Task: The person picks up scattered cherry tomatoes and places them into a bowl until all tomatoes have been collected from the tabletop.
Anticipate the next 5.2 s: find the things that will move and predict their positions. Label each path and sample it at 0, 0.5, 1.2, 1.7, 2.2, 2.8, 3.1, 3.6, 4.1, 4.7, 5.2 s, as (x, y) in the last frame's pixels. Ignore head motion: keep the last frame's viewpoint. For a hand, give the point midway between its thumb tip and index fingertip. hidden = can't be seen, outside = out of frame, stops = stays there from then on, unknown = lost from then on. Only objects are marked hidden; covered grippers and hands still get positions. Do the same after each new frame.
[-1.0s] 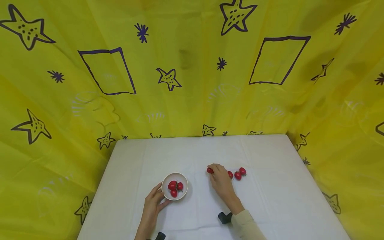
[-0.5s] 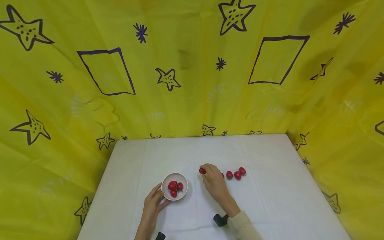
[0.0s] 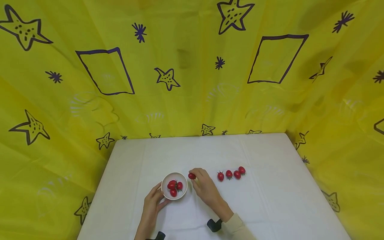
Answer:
red cherry tomato: (192, 176) (182, 181) (173, 189) stops
right hand: (193, 178) (183, 184) (175, 192) (173, 192) (176, 190) (187, 177) (200, 171) (217, 171) (219, 176) (219, 179) (217, 181)

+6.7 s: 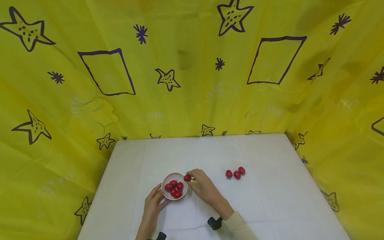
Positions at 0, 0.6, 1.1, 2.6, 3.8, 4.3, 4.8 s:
red cherry tomato: (187, 178) (178, 185) (176, 187) stops
right hand: (189, 180) (180, 187) (178, 188) (199, 177) (229, 174) (230, 178) (226, 180)

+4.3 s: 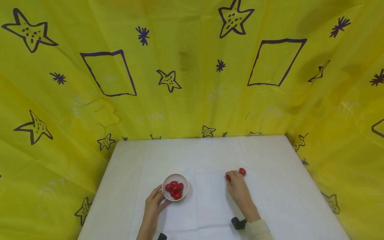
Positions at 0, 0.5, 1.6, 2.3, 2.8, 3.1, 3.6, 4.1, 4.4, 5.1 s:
red cherry tomato: (228, 177) (225, 180) (208, 179) (189, 183) (179, 188) (178, 189) (179, 189) (182, 190) stops
right hand: (230, 179) (226, 182) (209, 182) (190, 185) (181, 189) (180, 190) (179, 190) (183, 186) (193, 182) (223, 175)

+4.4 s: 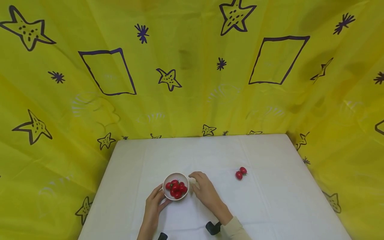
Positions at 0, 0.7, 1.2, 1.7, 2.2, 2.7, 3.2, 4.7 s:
red cherry tomato: (239, 175) (239, 175) (238, 175) (238, 176) (237, 177) (233, 178) (217, 181) (178, 183)
right hand: (193, 181) (224, 174) (239, 175) (241, 177) (240, 178) (235, 179) (219, 183) (180, 184)

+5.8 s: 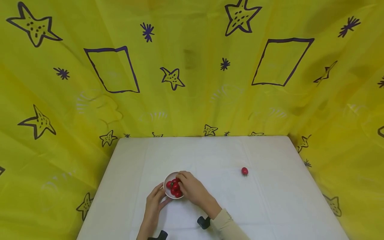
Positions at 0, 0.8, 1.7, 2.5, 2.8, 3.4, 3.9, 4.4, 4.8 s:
red cherry tomato: (245, 171) (245, 171) hidden (244, 172) (243, 173) (241, 170) (224, 169) (203, 173) (187, 180)
right hand: (180, 181) (197, 177) (238, 170) (246, 173) (245, 173) (242, 170) (225, 170) (204, 175) (188, 181)

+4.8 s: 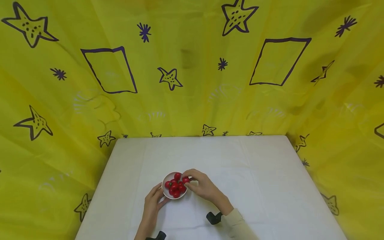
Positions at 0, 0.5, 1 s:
red cherry tomato: (185, 180) (177, 186) (176, 186)
right hand: (186, 182) (177, 188) (178, 187)

